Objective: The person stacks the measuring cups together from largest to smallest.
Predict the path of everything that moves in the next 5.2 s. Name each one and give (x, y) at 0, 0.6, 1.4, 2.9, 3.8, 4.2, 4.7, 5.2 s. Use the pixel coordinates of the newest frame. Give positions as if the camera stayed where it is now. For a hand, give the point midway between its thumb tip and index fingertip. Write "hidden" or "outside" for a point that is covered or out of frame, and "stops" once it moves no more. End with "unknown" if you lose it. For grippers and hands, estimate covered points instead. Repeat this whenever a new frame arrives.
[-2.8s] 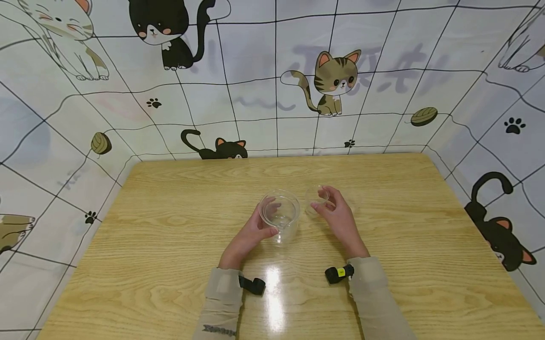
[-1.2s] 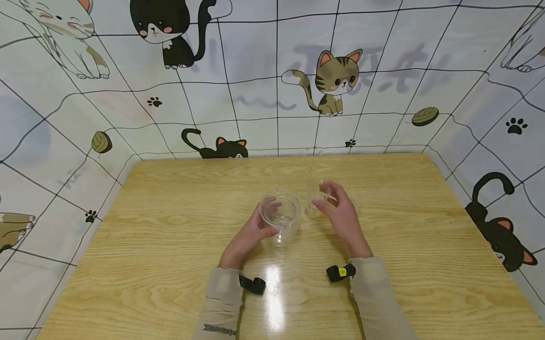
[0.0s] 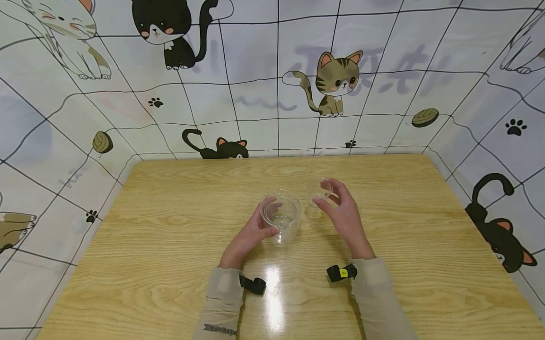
small clear measuring cup: (318, 194) (317, 193) (317, 192) (315, 190) (310, 191) (307, 192) (304, 193) (299, 197)
right hand: (324, 190) (322, 188) (321, 187) (320, 187) (315, 189) (312, 190) (309, 192) (305, 194)

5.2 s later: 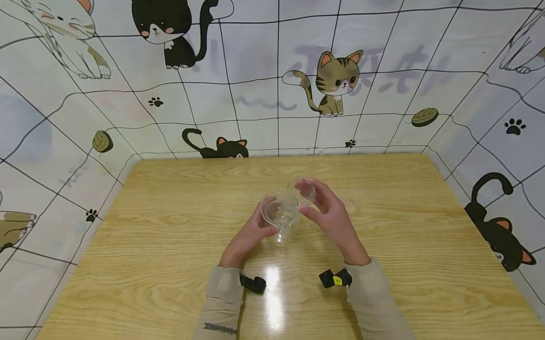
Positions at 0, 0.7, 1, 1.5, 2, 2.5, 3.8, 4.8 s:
small clear measuring cup: (300, 196) (294, 200) (294, 201) (292, 202) (290, 204) (288, 206) stops
right hand: (306, 194) (301, 197) (299, 199) (297, 199) (294, 202) (292, 204) (288, 208) (288, 204)

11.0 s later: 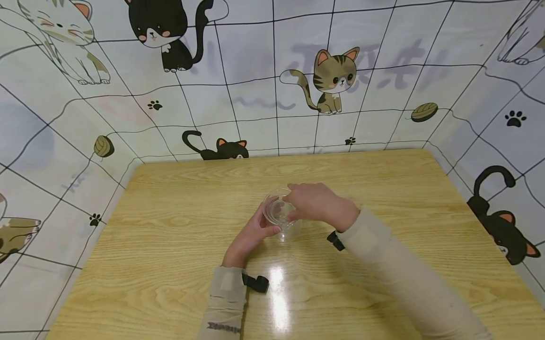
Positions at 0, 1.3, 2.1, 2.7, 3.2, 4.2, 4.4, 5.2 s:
right hand: (289, 211) (290, 216) (288, 211) (287, 208) (287, 208) (285, 207) (285, 206) (288, 200)

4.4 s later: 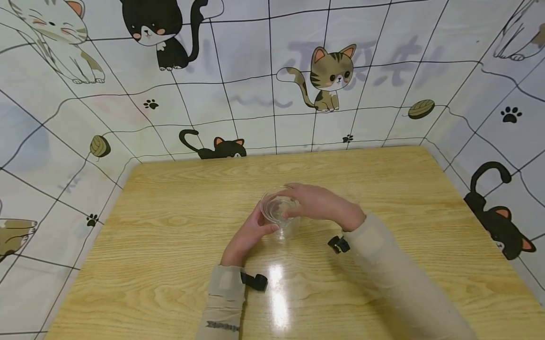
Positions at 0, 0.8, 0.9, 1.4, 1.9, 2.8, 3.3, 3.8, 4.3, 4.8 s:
right hand: (283, 204) (285, 199) (286, 198) (289, 198) (292, 201) (295, 203) (309, 196) (332, 182) (350, 176) (356, 180)

